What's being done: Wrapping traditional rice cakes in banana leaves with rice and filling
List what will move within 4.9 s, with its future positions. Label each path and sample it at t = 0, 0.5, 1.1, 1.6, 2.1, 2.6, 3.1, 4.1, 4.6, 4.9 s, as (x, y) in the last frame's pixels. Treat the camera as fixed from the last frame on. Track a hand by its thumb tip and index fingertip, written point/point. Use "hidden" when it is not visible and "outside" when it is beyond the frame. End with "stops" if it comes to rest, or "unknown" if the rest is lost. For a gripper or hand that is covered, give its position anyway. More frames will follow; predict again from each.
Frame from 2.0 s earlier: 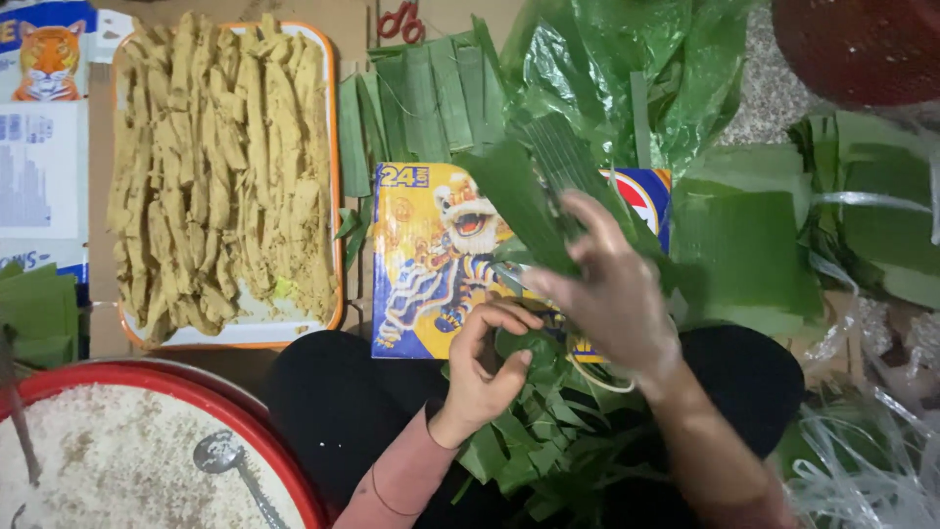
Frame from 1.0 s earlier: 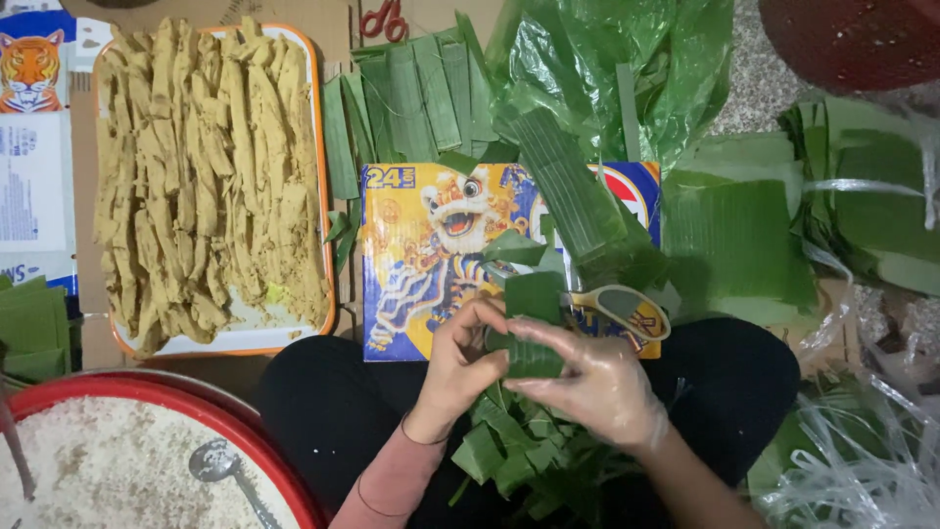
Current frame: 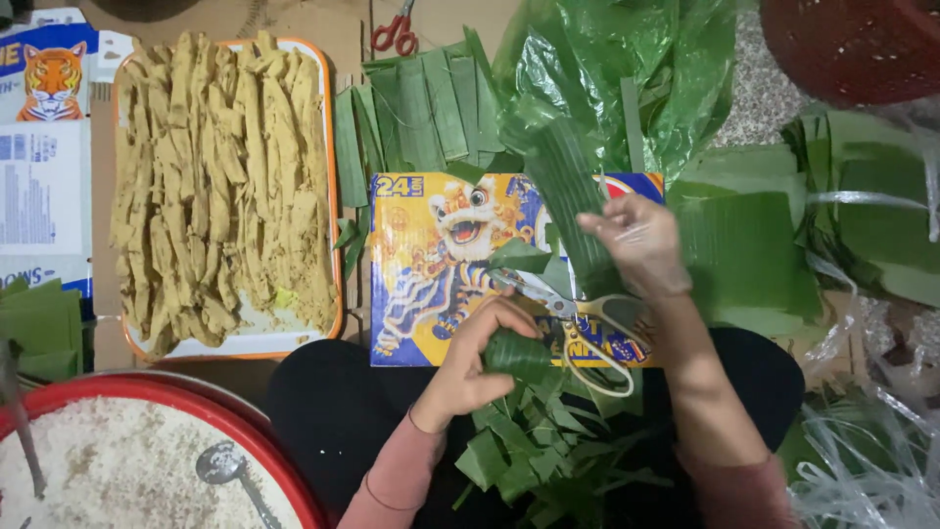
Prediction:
banana-leaf wrapped rice cake: (517, 357) (512, 356) (510, 350) (496, 358) (518, 363) (512, 374) (501, 361) (509, 360) (525, 351) (525, 352)
banana leaf strip: (573, 203) (576, 211) (530, 253) (470, 341) (491, 335) (468, 332) (476, 332) (577, 342) (625, 352) (631, 354)
clear plastic tying string: hidden hidden hidden hidden hidden hidden hidden hidden (840, 501) outside
left hand: (515, 383)/(534, 336) (510, 384)/(532, 338) (502, 375)/(520, 338) (484, 386)/(528, 343) (494, 395)/(531, 335) (489, 394)/(531, 323) (475, 355)/(495, 294) (545, 361)/(527, 328) (560, 355)/(539, 318) (561, 357)/(540, 319)
right hand: (574, 224)/(598, 219) (580, 228)/(615, 218) (563, 300)/(580, 269) (525, 393)/(512, 354) (526, 391)/(500, 326) (518, 404)/(487, 333) (505, 385)/(482, 330) (738, 450)/(723, 430) (820, 500)/(836, 506) (897, 459)/(907, 445)

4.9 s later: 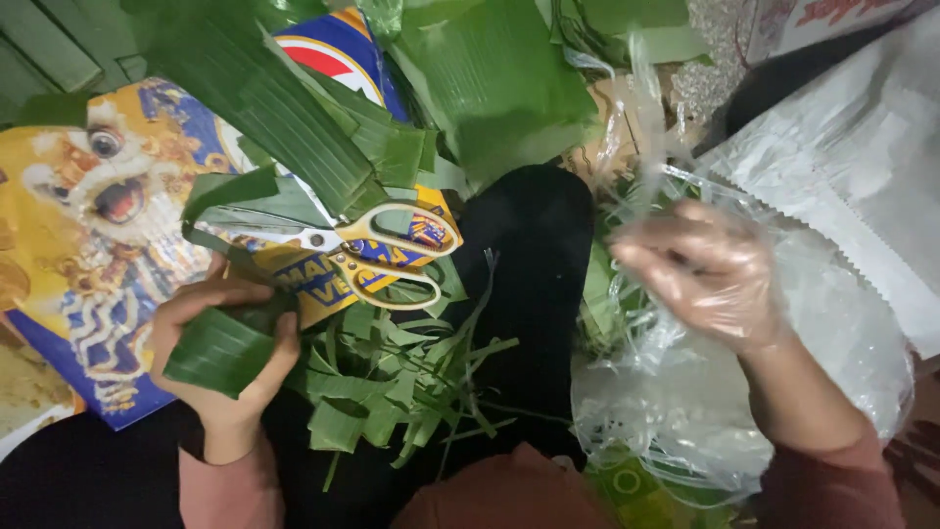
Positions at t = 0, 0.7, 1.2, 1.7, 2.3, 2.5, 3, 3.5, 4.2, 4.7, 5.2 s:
banana-leaf wrapped rice cake: (231, 342) (244, 343) (236, 346) (235, 344) (222, 359) (220, 361) (229, 364) (233, 361) (236, 356) (227, 360) (239, 355)
banana leaf strip: (219, 353) (242, 344) (236, 346) (235, 344) (222, 359) (220, 361) (229, 364) (233, 361) (236, 356) (227, 360) (237, 356)
clear plastic tying string: (640, 184) (205, 300) (173, 316) (237, 291) (232, 287) (236, 282) (221, 277) (221, 281) (236, 269) (353, 214) (229, 250)
left hand: (290, 317)/(227, 294) (298, 343)/(211, 275) (288, 350)/(178, 263) (291, 351)/(229, 293) (281, 354)/(224, 298) (278, 359)/(220, 293) (281, 375)/(232, 300) (283, 369)/(235, 294) (291, 366)/(237, 292) (284, 376)/(233, 291) (296, 371)/(245, 284)
right hand: (616, 255)/(617, 240) (250, 304)/(229, 299) (260, 259)/(198, 262) (294, 277)/(273, 269) (268, 292)/(260, 284) (263, 284)/(258, 286) (252, 281)/(246, 279) (240, 280)/(243, 282) (272, 273)/(264, 260) (499, 184)/(508, 179) (619, 253)/(617, 196)

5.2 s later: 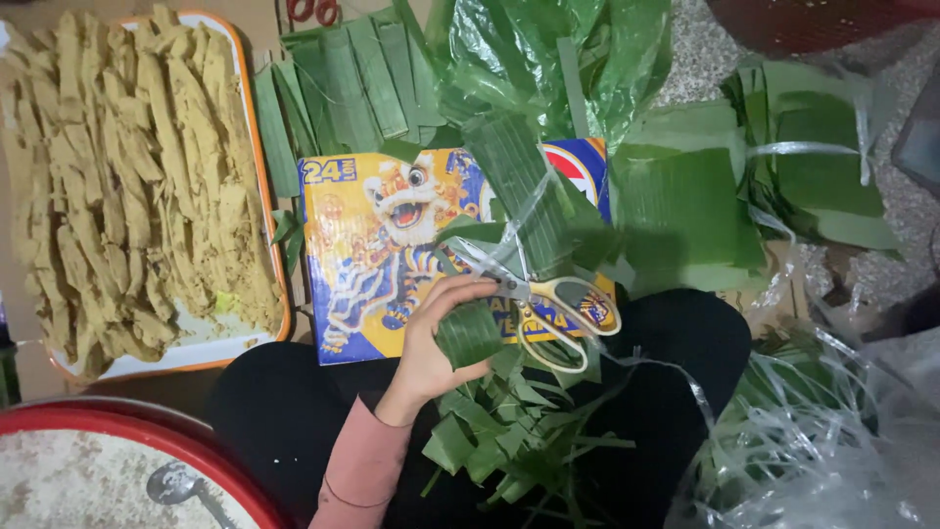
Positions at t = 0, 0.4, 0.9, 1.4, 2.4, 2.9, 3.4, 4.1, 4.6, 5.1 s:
banana-leaf wrapped rice cake: (470, 334) (471, 338) (480, 328) (484, 323) (492, 314) (475, 315) (471, 309) (477, 315) (486, 345) (478, 349)
banana leaf strip: (468, 334) (471, 338) (480, 328) (484, 322) (493, 310) (475, 314) (471, 306) (477, 312) hidden hidden
clear plastic tying string: (496, 262) (493, 269) (506, 278) (595, 334) (462, 348) (466, 377) (472, 379) (485, 390) (495, 372) (482, 375)
left hand: (502, 361)/(492, 288) (505, 364)/(493, 298) (506, 351)/(487, 280) (510, 336)/(513, 313) (519, 325)/(483, 286) (509, 326)/(471, 285) (499, 323)/(458, 284) (491, 327)/(465, 284) (485, 343)/(488, 316) (478, 382)/(472, 363)
right hand: (822, 365)/(832, 318) (510, 295)/(498, 273) (524, 286)/(485, 267) (475, 342)/(470, 321) (487, 375)/(445, 342) (512, 311)/(505, 269) (543, 332)/(545, 281) (472, 366)/(472, 360) (474, 382)/(471, 370) (482, 369)/(489, 353)

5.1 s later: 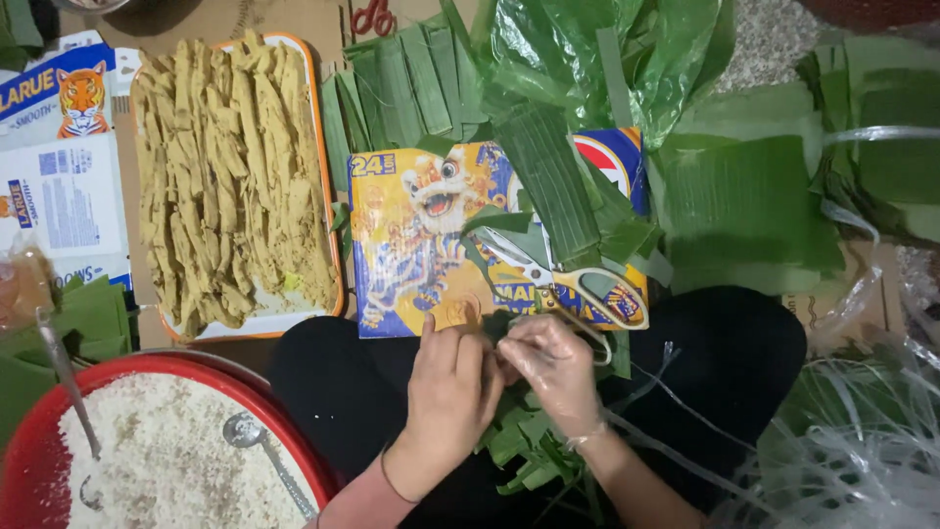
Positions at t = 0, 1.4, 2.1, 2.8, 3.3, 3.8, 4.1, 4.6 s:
clear plastic tying string: (501, 357) (513, 352) (513, 345) (522, 346) (513, 335) (509, 339) (513, 332) (524, 351)
left hand: (494, 362)/(487, 342) (476, 329)/(474, 317) (506, 364)/(505, 336) (498, 349)/(494, 337) (506, 354)/(503, 339) (512, 362)/(507, 337) (514, 357)/(510, 339) (526, 366)/(522, 343)
right hand: (505, 352)/(513, 338) (526, 357)/(518, 361) (524, 334)/(522, 329) (524, 383)/(518, 356) (515, 342)/(522, 333) (522, 355)/(520, 346) (518, 348)/(525, 335) (533, 356)/(517, 350)

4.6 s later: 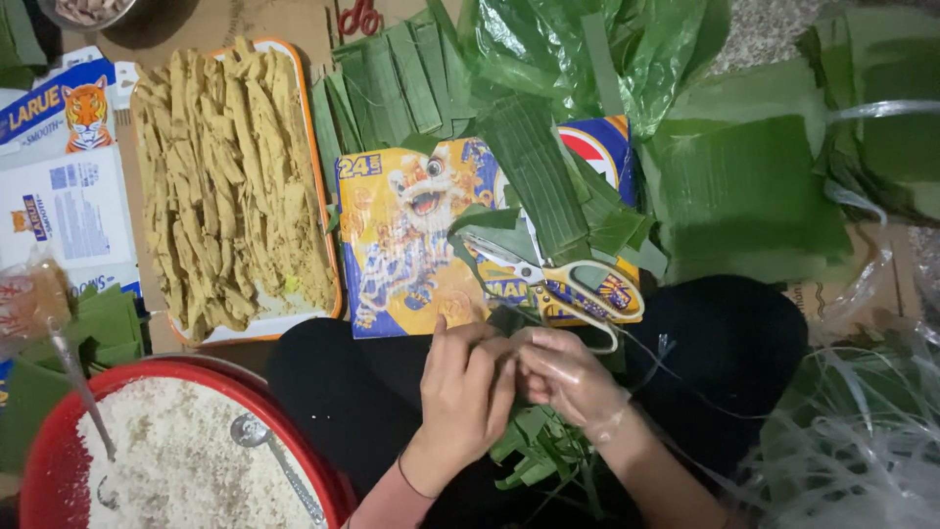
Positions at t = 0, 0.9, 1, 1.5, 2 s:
banana-leaf wrapped rice cake: (505, 323) (422, 267) (419, 268) (438, 281) (436, 283)
clear plastic tying string: (514, 350) (447, 303) (439, 298) hidden hidden
left hand: (513, 366)/(508, 343) (443, 266)/(443, 262) (440, 265)/(444, 260) (459, 291)/(457, 286) (455, 292)/(456, 285)
right hand: (525, 354)/(510, 347) (545, 250)/(549, 234) (545, 251)/(549, 232) (527, 244)/(526, 206) (514, 229)/(509, 210)

